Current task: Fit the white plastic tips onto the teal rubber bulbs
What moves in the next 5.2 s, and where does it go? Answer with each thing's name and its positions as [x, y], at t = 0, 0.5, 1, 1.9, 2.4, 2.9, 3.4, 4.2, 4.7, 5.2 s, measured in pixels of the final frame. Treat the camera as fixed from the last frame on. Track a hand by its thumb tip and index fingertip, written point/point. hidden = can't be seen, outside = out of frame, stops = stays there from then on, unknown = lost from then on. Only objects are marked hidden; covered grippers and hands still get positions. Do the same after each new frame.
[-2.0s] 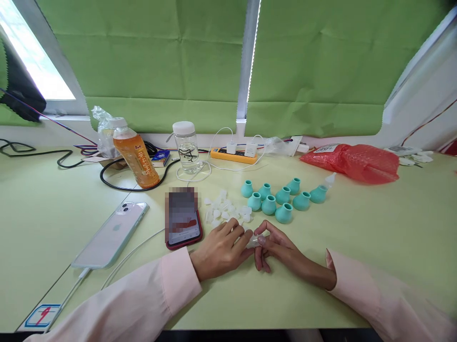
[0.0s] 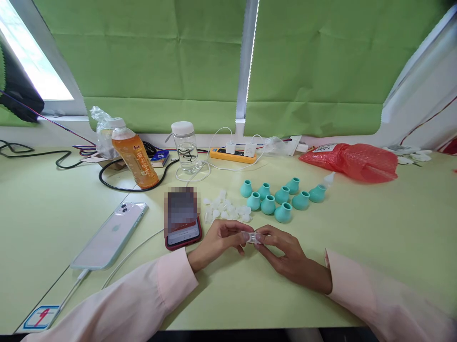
teal rubber bulb: [283, 213] [283, 213] [283, 213] [282, 214] [283, 215] [274, 237] [273, 241] [272, 244] [272, 243] [277, 229]
clear plastic connector: [250, 237] [244, 222] [243, 222] [243, 219] [247, 228] [254, 238] [254, 242] [257, 244] [255, 243] [266, 219]
clear plastic connector: [257, 237] [242, 233] [253, 244] stops
left hand: [252, 238]/[258, 233] [242, 222]/[246, 218] [242, 222]/[244, 219] [240, 217]/[243, 217] [248, 233]/[246, 225] [256, 240]/[257, 239] [255, 247]/[259, 241] [253, 254]/[264, 244] [254, 255]/[263, 230] [240, 233]/[243, 221]
right hand: [260, 247]/[254, 245] [257, 242]/[251, 225] [250, 247]/[240, 236] [280, 209]/[290, 198] [279, 224]/[283, 211] [272, 239]/[267, 229] [269, 242]/[265, 237] [263, 252]/[261, 242] [261, 249]/[261, 240] [262, 231]/[263, 230]

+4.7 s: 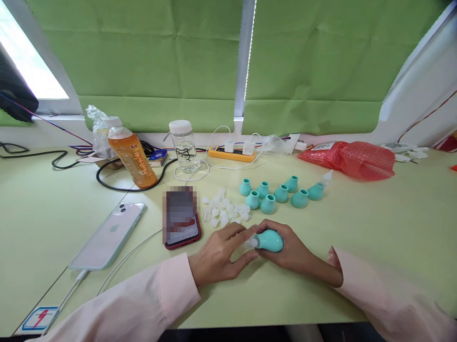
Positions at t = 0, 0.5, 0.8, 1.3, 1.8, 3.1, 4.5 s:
teal rubber bulb: [270, 241] [275, 228] [276, 234] [273, 233] [273, 239] [273, 242] [287, 206]
clear plastic connector: [253, 241] [264, 218] [261, 226] [257, 224] [256, 229] [255, 235] [293, 196]
white plastic tip: hidden hidden hidden [239, 219] [244, 223] [246, 231] [295, 190]
left hand: [252, 254]/[261, 229] [239, 232]/[242, 220] [232, 225]/[236, 227] [244, 221]/[247, 215] [245, 223]/[247, 218] [248, 232]/[251, 225] [213, 226]/[219, 233]
right hand: [260, 248]/[260, 239] [261, 229]/[261, 228] [261, 236]/[259, 229] [260, 234]/[259, 231] [261, 240]/[258, 231] [259, 244]/[256, 240] [286, 198]/[293, 187]

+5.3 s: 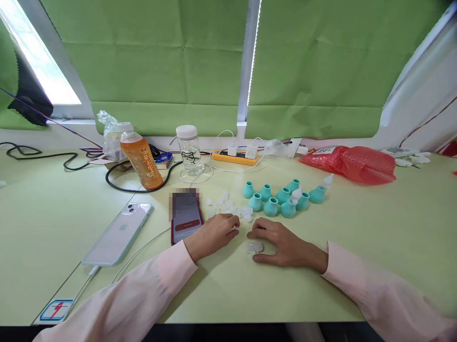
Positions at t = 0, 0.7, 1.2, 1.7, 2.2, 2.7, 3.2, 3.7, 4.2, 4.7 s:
clear plastic connector: [255, 247] [255, 234] [250, 229] [247, 226] [245, 218] [258, 246] [252, 243] [251, 239] stops
left hand: [237, 231]/[239, 230] [246, 238]/[249, 223] [247, 235]/[251, 224] [244, 232]/[249, 223] [242, 224]/[245, 217] [257, 254]/[259, 243] [258, 246]/[258, 240] [259, 244]/[255, 237] [258, 242]/[255, 237] [255, 242]/[253, 235]
right hand: [256, 256]/[249, 239] [253, 241]/[250, 233] [268, 216]/[274, 193] [270, 212]/[273, 204] [259, 224]/[256, 214] [253, 221]/[250, 218] [260, 241]/[253, 236] [262, 241]/[256, 239] [263, 243]/[254, 238] [262, 248]/[251, 237]

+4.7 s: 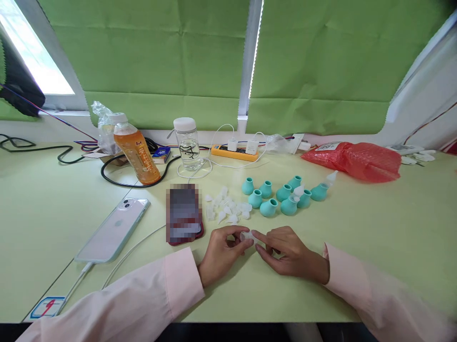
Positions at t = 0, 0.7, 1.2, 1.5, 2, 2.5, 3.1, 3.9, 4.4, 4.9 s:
teal rubber bulb: [268, 208] [268, 208] [268, 208] [268, 208] [270, 209] [272, 229] [273, 239] [272, 242] [277, 224] [276, 230]
clear plastic connector: [248, 237] [257, 240] [253, 234] [251, 231] [252, 233] [252, 229] [254, 237] [257, 243] [261, 218] [260, 226]
white plastic tip: hidden hidden hidden hidden hidden hidden hidden hidden [234, 215] [246, 219]
left hand: [253, 240]/[252, 233] [257, 246]/[256, 238] [253, 242]/[251, 233] [251, 238]/[247, 230] [250, 236]/[248, 228] [250, 234]/[249, 220] [257, 244]/[256, 241] [252, 250]/[262, 245] [238, 221]/[241, 211] [247, 222]/[246, 217]
right hand: [261, 246]/[250, 235] [255, 249]/[259, 250] [264, 230]/[267, 240] [269, 215]/[279, 194] [267, 216]/[272, 206] [273, 240]/[263, 225] [272, 236]/[263, 234] [271, 252]/[266, 250] [262, 228]/[264, 225] [265, 233]/[257, 224]

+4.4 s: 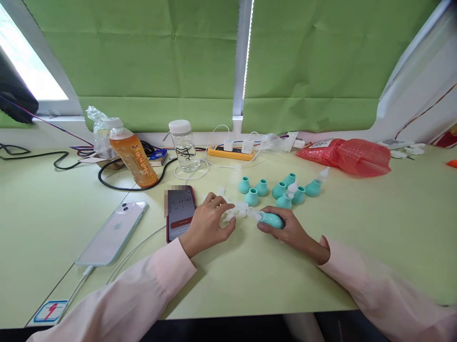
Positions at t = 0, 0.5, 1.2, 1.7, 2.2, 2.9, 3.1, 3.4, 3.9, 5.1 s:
teal rubber bulb: [272, 220] [271, 226] [269, 233] [269, 237] [270, 235] [231, 182] [229, 186] stops
clear plastic connector: [257, 216] [256, 224] [253, 229] [252, 233] [253, 230] [230, 171] [230, 176] stops
white plastic tip: [231, 214] [242, 217] [245, 225] [243, 229] [244, 226] [229, 164] [230, 169] stops
left hand: [235, 219]/[237, 209] [243, 220]/[242, 215] [246, 227]/[247, 221] [244, 231]/[247, 224] [248, 231]/[248, 224] [232, 169]/[228, 172] [233, 174]/[232, 174] [236, 177]/[235, 165] [231, 221]/[231, 220] [244, 226]/[245, 227]
right hand: [258, 226]/[260, 222] [261, 230]/[253, 222] [259, 237]/[252, 224] [256, 241]/[253, 236] [255, 240]/[253, 230] [260, 233]/[260, 217] [260, 232]/[260, 218] [258, 232]/[257, 220] [243, 225]/[236, 220] [247, 215]/[247, 211]

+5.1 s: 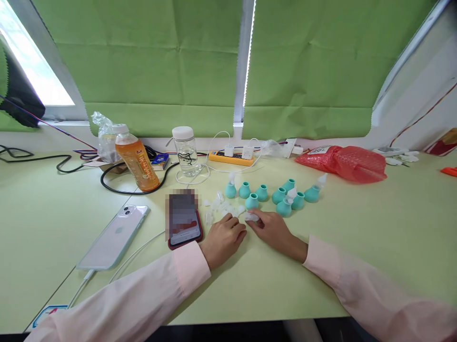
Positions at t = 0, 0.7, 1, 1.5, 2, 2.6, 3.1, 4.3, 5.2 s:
clear plastic connector: [251, 218] [250, 238] [250, 240] [251, 242] [253, 241] [254, 240] [253, 241] [242, 235] [236, 236]
left hand: [245, 231]/[246, 232] [246, 235]/[246, 232] [245, 235]/[246, 232] [246, 236]/[249, 233] [243, 239]/[252, 232] [233, 240]/[251, 230] [240, 245]/[258, 233] [247, 241]/[248, 224] [242, 235]/[246, 233]
right hand: [248, 220]/[248, 216] [252, 229]/[250, 245] [251, 233]/[250, 249] [251, 234]/[250, 253] [252, 232]/[253, 253] [253, 230]/[255, 249] [252, 230]/[254, 249] [249, 239]/[254, 255] [253, 212]/[255, 202]

